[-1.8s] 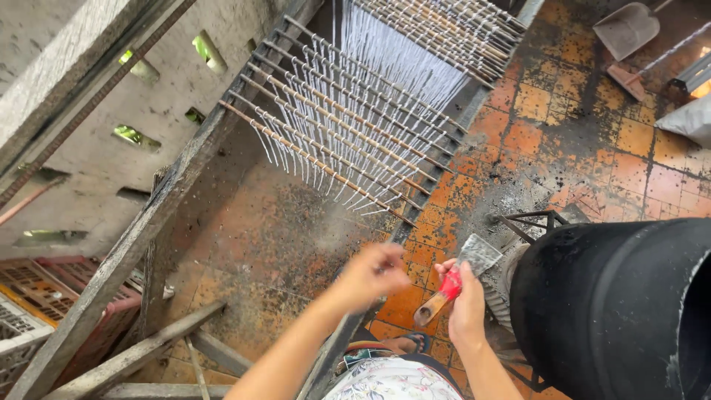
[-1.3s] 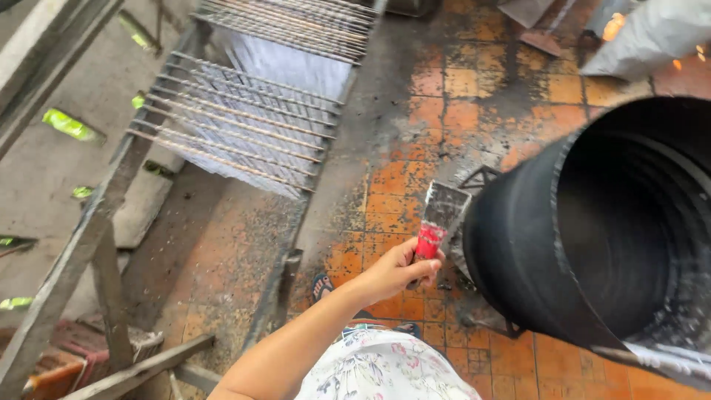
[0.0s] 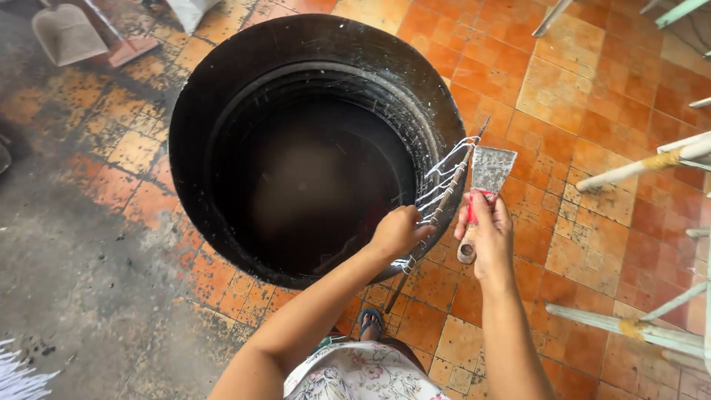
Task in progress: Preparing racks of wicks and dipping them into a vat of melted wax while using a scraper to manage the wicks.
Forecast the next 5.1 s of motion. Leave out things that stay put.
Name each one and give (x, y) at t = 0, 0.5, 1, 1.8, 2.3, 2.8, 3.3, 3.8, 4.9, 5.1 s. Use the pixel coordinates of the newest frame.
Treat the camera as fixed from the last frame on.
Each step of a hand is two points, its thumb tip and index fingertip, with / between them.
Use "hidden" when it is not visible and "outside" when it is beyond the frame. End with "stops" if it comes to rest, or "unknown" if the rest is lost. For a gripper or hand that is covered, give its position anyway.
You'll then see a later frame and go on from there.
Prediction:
red-handled metal scraper: (482, 200) (438, 190) (408, 193) (408, 187) (408, 189) (404, 190) (406, 189) (398, 98) (340, 116) (332, 121)
wooden rod with white wicks: (440, 211) (371, 181) (313, 162) (347, 189) (345, 191) (345, 194) (348, 189) (299, 154) (321, 140) (323, 141)
left hand: (431, 230)/(418, 222) (363, 186)/(356, 188) (306, 164)/(300, 165) (346, 183)/(342, 185) (345, 185)/(341, 187) (345, 188)/(341, 189) (342, 187)/(338, 188) (291, 143)/(286, 149) (289, 152)/(288, 151) (291, 153)/(290, 151)
right hand: (477, 193)/(468, 197) (421, 198)/(430, 193) (397, 198)/(403, 199) (397, 191)/(404, 190) (398, 192)/(406, 191) (395, 194)/(404, 192) (391, 193)/(398, 197) (379, 110)/(386, 107) (338, 130)/(336, 120) (326, 135)/(326, 124)

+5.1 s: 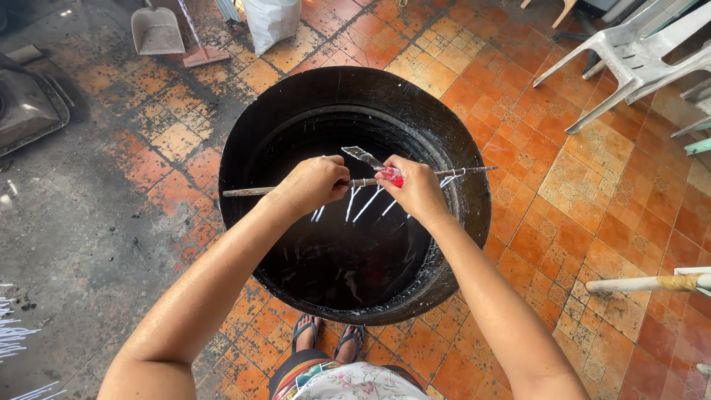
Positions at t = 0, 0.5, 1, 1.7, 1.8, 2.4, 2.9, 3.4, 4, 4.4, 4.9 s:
red-handled metal scraper: (387, 172) (397, 177) (408, 179) (410, 183) (409, 184) (411, 186) (405, 187) (406, 190) (410, 189) (455, 174) (469, 183)
wooden rod with white wicks: (360, 182) (357, 187) (369, 187) (373, 190) (372, 192) (375, 193) (371, 196) stops
left hand: (341, 189)/(341, 188) (355, 194)/(356, 182) (337, 191)/(339, 182) (340, 194)/(343, 189) (341, 196)/(343, 190) (338, 197)/(343, 185) (327, 179)/(322, 175) (313, 200)/(314, 193) (289, 201)/(290, 192) (282, 203)/(281, 196) (275, 201)/(275, 195)
right hand: (378, 183)/(381, 174) (391, 193)/(395, 178) (402, 196)/(408, 176) (405, 200)/(411, 182) (404, 201)/(410, 183) (404, 202)/(409, 187) (398, 204)/(403, 188) (397, 208)/(404, 188) (400, 206)/(408, 184) (435, 186)/(443, 177) (463, 191)/(477, 174)

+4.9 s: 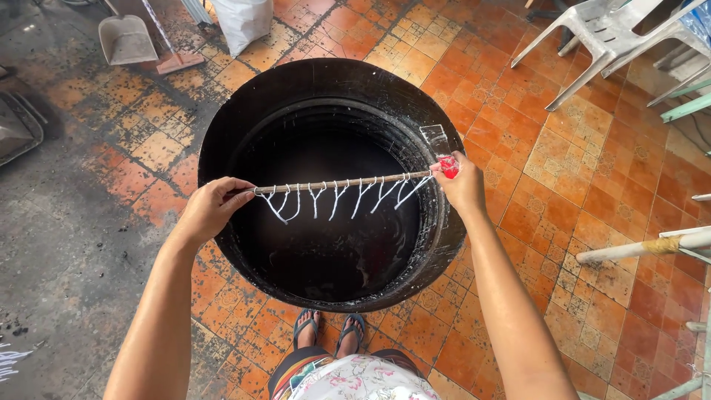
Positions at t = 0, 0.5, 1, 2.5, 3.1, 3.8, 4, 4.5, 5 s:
red-handled metal scraper: (447, 163) (433, 170) (448, 198) (413, 165) (413, 181) (390, 193) (393, 199) (387, 172) (384, 217)
wooden rod with white wicks: (347, 182) (354, 183) (349, 169) (349, 129) (351, 124) (361, 119) (361, 118) (376, 124) (378, 125)
left hand: (250, 196)/(251, 190) (261, 194)/(259, 189) (258, 189)/(256, 184) (241, 164)/(241, 164) (243, 165)/(242, 164) (253, 161)/(253, 162) (256, 162)/(256, 162) (270, 166)/(268, 166) (268, 167)/(268, 169)
right hand: (441, 171)/(453, 154) (422, 181)/(428, 170) (443, 195)/(444, 199) (407, 162)/(413, 163) (407, 184)/(415, 184) (389, 194)/(396, 195) (392, 200)/(399, 202) (383, 175)/(390, 172) (383, 215)/(391, 217)

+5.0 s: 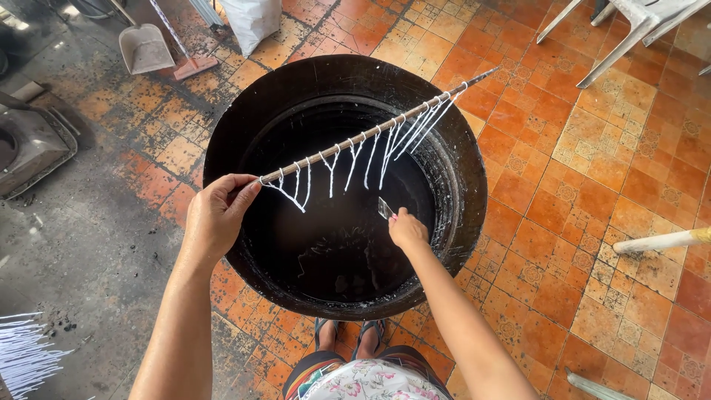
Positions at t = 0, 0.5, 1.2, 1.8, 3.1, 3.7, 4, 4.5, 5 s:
red-handled metal scraper: (392, 219) (437, 161) (417, 185) (391, 228) (371, 211) (360, 206) (368, 237) (338, 222) (351, 222)
wooden rod with white wicks: (370, 132) (374, 149) (370, 149) (363, 133) (367, 136) (386, 135) (388, 128) (392, 126) (393, 132)
left hand: (255, 185)/(257, 185) (268, 194)/(268, 194) (262, 199)/(263, 198) (252, 193)/(251, 191) (260, 194)/(261, 192) (272, 193)/(274, 191) (275, 188)/(277, 187) (277, 188)/(279, 187) (283, 190)/(284, 189)
right hand: (391, 217)/(401, 219) (414, 159)/(425, 146) (408, 190)/(412, 184) (390, 230)/(397, 231) (369, 220)/(374, 215) (362, 213)/(367, 212) (370, 237)/(375, 236) (340, 228)/(345, 227) (349, 226)/(351, 221)

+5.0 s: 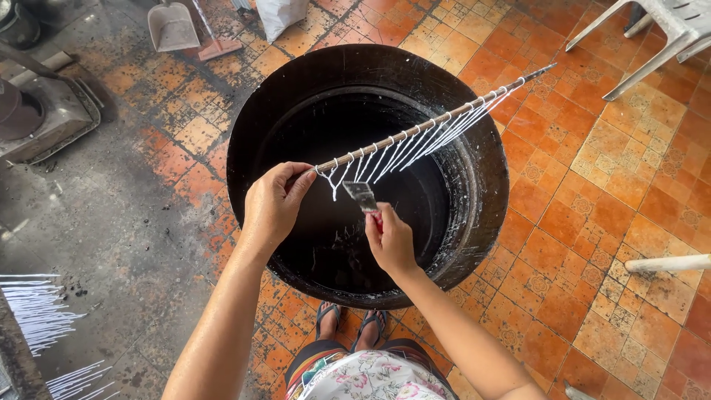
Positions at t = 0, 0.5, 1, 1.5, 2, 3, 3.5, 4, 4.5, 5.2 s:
red-handled metal scraper: (371, 212) (359, 232) (367, 208) (355, 219) (395, 225) (369, 214) (415, 257) (473, 138) (501, 135) (518, 112)
wooden rod with white wicks: (427, 124) (438, 129) (440, 132) (443, 133) (446, 132) (453, 131) (438, 133) (412, 145) (416, 142) (347, 130)
left hand: (311, 173)/(312, 173) (320, 174)/(320, 173) (325, 177)/(327, 177) (326, 176)/(328, 175) (327, 177)/(329, 177) (328, 178)/(330, 177) (315, 181)/(315, 179) (300, 190)/(301, 189) (301, 192)/(300, 190) (205, 232)/(214, 227)
right hand: (368, 217)/(371, 211) (362, 233)/(367, 233) (362, 214)/(367, 208) (356, 227)/(362, 225) (393, 234)/(400, 233) (370, 222)/(376, 221) (408, 275)/(406, 264) (450, 152)/(460, 145) (474, 140)/(487, 134) (492, 109)/(509, 116)

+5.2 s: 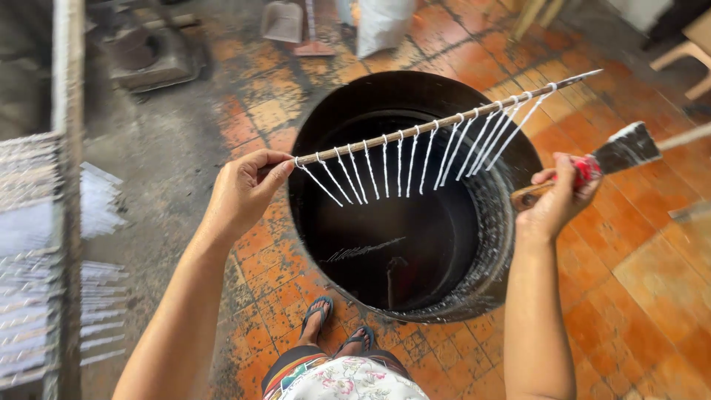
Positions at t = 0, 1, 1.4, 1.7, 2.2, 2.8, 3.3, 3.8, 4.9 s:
red-handled metal scraper: (585, 168) outside outside outside (35, 392) (51, 399) (47, 398) (62, 383) (385, 342)
wooden rod with white wicks: (435, 124) outside outside outside outside outside outside outside hidden
left hand: (292, 165)/(296, 166) outside outside outside outside outside outside outside (385, 353)/(386, 349)
right hand: (561, 158)/(576, 169) outside outside outside outside/(30, 397) outside outside (46, 382)/(59, 383) (393, 348)/(416, 325)

